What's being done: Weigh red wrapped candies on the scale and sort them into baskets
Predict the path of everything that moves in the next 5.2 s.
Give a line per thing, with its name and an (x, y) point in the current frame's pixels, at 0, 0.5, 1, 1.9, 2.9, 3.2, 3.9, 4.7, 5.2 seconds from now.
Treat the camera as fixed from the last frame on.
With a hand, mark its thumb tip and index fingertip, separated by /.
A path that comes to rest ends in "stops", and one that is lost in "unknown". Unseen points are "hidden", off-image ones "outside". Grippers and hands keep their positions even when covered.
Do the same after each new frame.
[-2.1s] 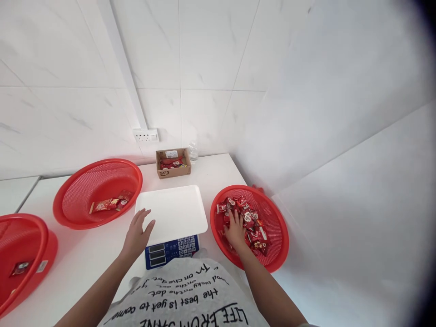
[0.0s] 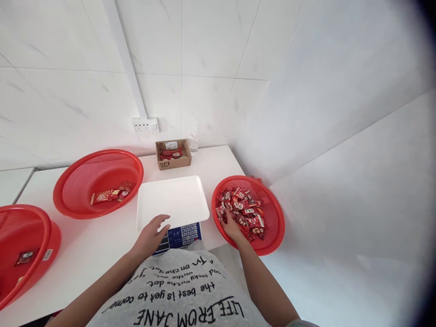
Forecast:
red candy with gold lettering: hidden hidden hidden (175, 219) (166, 191) stops
dark red candy with white logo: hidden hidden hidden (182, 233) (179, 209) (170, 207) stops
square red and white candy: hidden hidden hidden hidden hidden hidden hidden (200, 205) (181, 213)
left hand: (168, 224)/(170, 218) (165, 225)/(168, 221) (168, 225)/(171, 222) (170, 214)/(174, 222) (176, 231)/(177, 231) (172, 233)/(175, 244) (148, 236)/(139, 247) (170, 214)/(172, 219) (172, 207)/(173, 215)
right hand: (220, 216)/(226, 207) (218, 218)/(218, 212) (225, 214)/(223, 211) (182, 210)/(187, 222) (186, 205)/(187, 196) (212, 201)/(213, 194) (219, 220)/(218, 214) (204, 201)/(206, 189) (182, 213)/(184, 221)

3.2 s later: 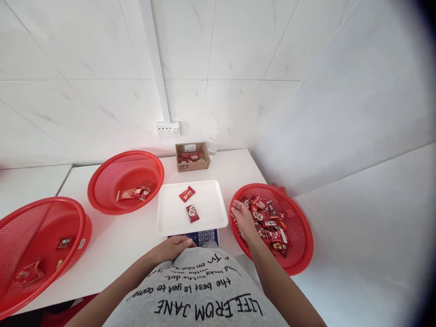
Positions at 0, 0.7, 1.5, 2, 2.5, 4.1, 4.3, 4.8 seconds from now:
square red and white candy: hidden hidden (221, 212) (202, 219) (198, 226) (199, 204) stops
left hand: (194, 239)/(196, 249) (169, 238)/(161, 248) (193, 220)/(194, 224) (196, 213)/(196, 221) (195, 217)/(191, 229) (191, 212)/(189, 196) (194, 214)/(194, 200) (198, 222)/(200, 207)
right hand: (232, 208)/(232, 200) (238, 227)/(236, 221) (226, 209)/(227, 196) (205, 220)/(206, 227) (201, 222)/(203, 232) (202, 213)/(199, 201) (229, 212)/(228, 204) (238, 231)/(236, 223)

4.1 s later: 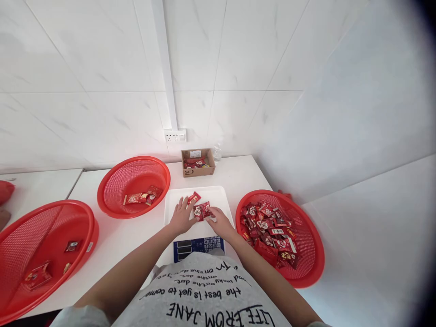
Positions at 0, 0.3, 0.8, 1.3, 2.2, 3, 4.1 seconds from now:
small red candy with white logo: hidden hidden hidden hidden (247, 232) (208, 228) (210, 223)
left hand: (197, 218)/(196, 201) (200, 219)/(201, 206) (205, 228)/(207, 213) (180, 229)/(179, 221) (184, 230)/(186, 225) (205, 231)/(205, 242) (197, 237)/(195, 236)
right hand: (209, 218)/(206, 207) (236, 218)/(235, 210) (245, 238)/(242, 230) unknown

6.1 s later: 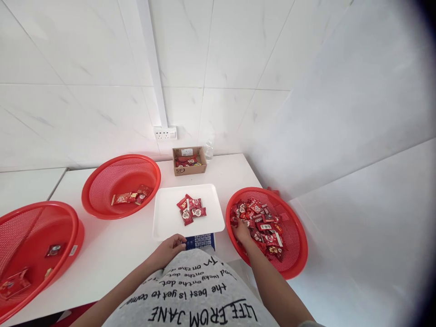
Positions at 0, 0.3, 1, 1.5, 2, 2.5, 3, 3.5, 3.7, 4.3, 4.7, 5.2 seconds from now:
red plastic basket: (121, 186) (121, 186) (121, 186) (121, 186) (121, 186) (121, 186) (121, 186) (121, 186) (121, 186) (121, 186) (121, 186) (81, 218)
red plastic basket: (34, 259) (34, 259) (34, 259) (34, 259) (34, 259) (34, 259) (34, 259) (34, 259) (34, 259) (34, 259) (34, 259) (2, 251)
small orange-red candy: hidden hidden hidden hidden hidden (251, 215) (198, 226) (193, 220) (192, 220) (189, 219) stops
left hand: (187, 245)/(186, 244) (187, 245)/(186, 244) (189, 243)/(188, 242) (189, 244)/(188, 244) (185, 245)/(185, 245) (187, 244)/(186, 244) (184, 241)/(186, 239) (193, 239)/(197, 224) (193, 231)/(196, 218) (193, 218)/(194, 202) (178, 206)/(171, 192) unknown
right hand: (232, 225)/(233, 218) (233, 225)/(231, 217) (242, 227)/(237, 228) (244, 226)/(241, 219) (246, 223)/(250, 218) (249, 215)/(249, 216) (205, 230)/(202, 222) (211, 235)/(207, 228) (213, 237)/(210, 231) (227, 232)/(224, 226) (227, 229)/(231, 219) (227, 228)/(229, 220)

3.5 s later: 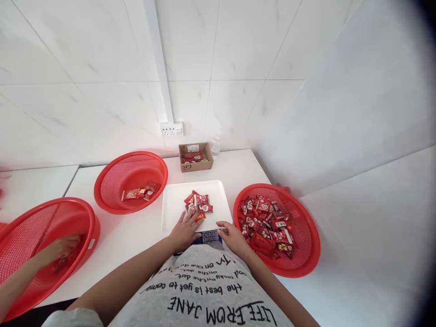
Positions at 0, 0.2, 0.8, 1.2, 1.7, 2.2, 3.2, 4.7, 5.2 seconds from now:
red plastic basket: (131, 183) (131, 183) (131, 183) (131, 183) (98, 210) (27, 269) stops
red plastic basket: (44, 257) (44, 257) (44, 257) (44, 257) (22, 244) (13, 239) (128, 183) stops
red candy with gold lettering: (191, 198) (191, 198) (191, 195) (189, 198) (189, 198) (189, 198) (189, 198) (191, 195) (151, 182)
left hand: (200, 235)/(204, 220) (201, 227)/(204, 214) (200, 214)/(201, 198) (185, 201)/(178, 188) unknown
right hand: (218, 231)/(215, 224) (221, 232)/(218, 226) (235, 228)/(232, 222) (235, 225)/(239, 215) stops

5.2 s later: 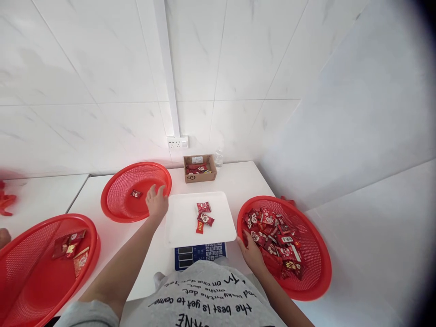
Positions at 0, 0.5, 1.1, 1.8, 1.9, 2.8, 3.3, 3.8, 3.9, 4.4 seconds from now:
red candy with gold lettering: (157, 192) (143, 195) stops
square red and white candy: (204, 207) (205, 207) (170, 190) (149, 193) stops
small red candy with white logo: (207, 219) (208, 219) (174, 212) (133, 204) stops
small orange-red candy: (200, 227) (200, 227) (200, 227) (180, 207) (177, 207) (141, 208) stops
left hand: (168, 197)/(168, 188) (208, 225)/(210, 216) (172, 194)/(172, 189) (178, 209)/(181, 205) (165, 201)/(164, 195) (171, 221)/(169, 212) (180, 225)/(178, 216) (180, 226)/(179, 217) (180, 226)/(179, 217) (182, 228)/(182, 221)
right hand: (239, 237)/(243, 230) (239, 237)/(242, 230) (239, 238)/(241, 232) (239, 237)/(241, 232) (240, 237)/(242, 231) (246, 227)/(247, 214) (253, 239)/(247, 236) (253, 235)/(253, 234) (251, 241)/(252, 236) (244, 240)/(242, 230)

